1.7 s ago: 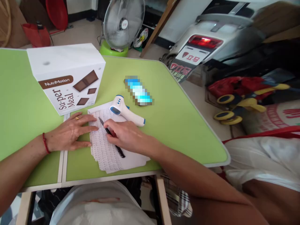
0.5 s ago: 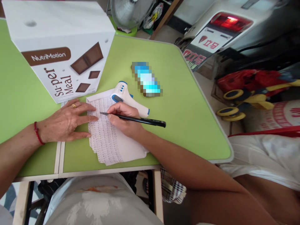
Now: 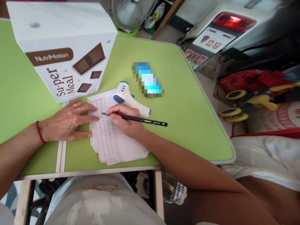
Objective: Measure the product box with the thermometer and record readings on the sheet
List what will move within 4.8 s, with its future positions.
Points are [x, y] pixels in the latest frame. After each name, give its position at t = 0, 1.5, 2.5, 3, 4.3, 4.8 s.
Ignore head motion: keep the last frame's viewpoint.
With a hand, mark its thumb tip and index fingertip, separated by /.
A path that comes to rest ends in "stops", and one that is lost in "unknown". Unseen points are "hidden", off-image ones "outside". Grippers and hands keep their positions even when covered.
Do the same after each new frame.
white NutriMotion product box: [67, 59] [65, 60] [82, 71] [83, 72] [58, 52] [63, 54]
black pen: [135, 119] [120, 127] stops
white and blue infrared thermometer: [129, 99] [134, 84] [106, 116] [107, 115] [127, 93] [128, 95]
left hand: [93, 134]/[99, 121] [70, 91]/[59, 75] [82, 100]/[72, 83] [83, 101]/[72, 82] [70, 87]/[53, 63] unknown
right hand: [110, 116]/[107, 115] [122, 105]/[125, 95] [100, 131]/[101, 127] [100, 130]/[103, 127] [123, 104]/[128, 101] [123, 104]/[128, 97]

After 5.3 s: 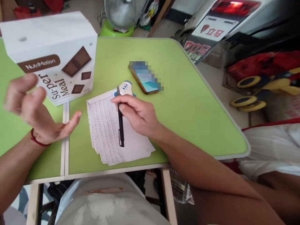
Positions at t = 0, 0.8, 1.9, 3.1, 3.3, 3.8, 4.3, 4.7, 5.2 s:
black pen: [120, 117] [129, 121] [133, 120] [129, 121] [129, 121] [129, 121] [130, 121] stops
left hand: [81, 113]/[57, 86] [94, 123]/[93, 97] [85, 116]/[82, 123] [86, 122]/[96, 123] stops
right hand: [119, 108]/[110, 104] [107, 113]/[105, 113] [109, 113]/[107, 110] [106, 121]/[107, 122] [107, 121]/[107, 123] [107, 120]/[108, 122] [107, 120]/[109, 122] stops

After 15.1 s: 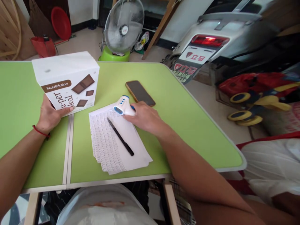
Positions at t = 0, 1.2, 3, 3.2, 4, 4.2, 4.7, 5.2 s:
white NutriMotion product box: [69, 86] [87, 94] hidden [72, 85] stops
black pen: [120, 137] [120, 137] [120, 137] [120, 137] [122, 118] [132, 125] [134, 125] [132, 127]
white and blue infrared thermometer: [125, 107] [108, 127] [121, 109] [122, 108] [125, 111] stops
left hand: [77, 107]/[67, 94] [88, 116]/[76, 106] unknown
right hand: [124, 114]/[128, 111] [100, 140]/[104, 138] [121, 117]/[122, 113] [121, 116]/[124, 113] [121, 117]/[115, 111] [119, 124]/[119, 113] [111, 126]/[112, 126] [111, 128]/[112, 130]

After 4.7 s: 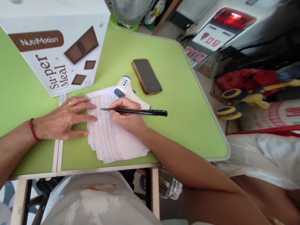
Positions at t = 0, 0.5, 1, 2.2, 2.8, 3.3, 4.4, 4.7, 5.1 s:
right hand: [109, 111]/[110, 110] [109, 113]/[109, 115] [110, 113]/[110, 116] [112, 112]/[112, 115] [111, 113]/[111, 115] [110, 114]/[111, 117] [111, 114]/[113, 117] [113, 109]/[113, 111] [111, 111]/[113, 115]

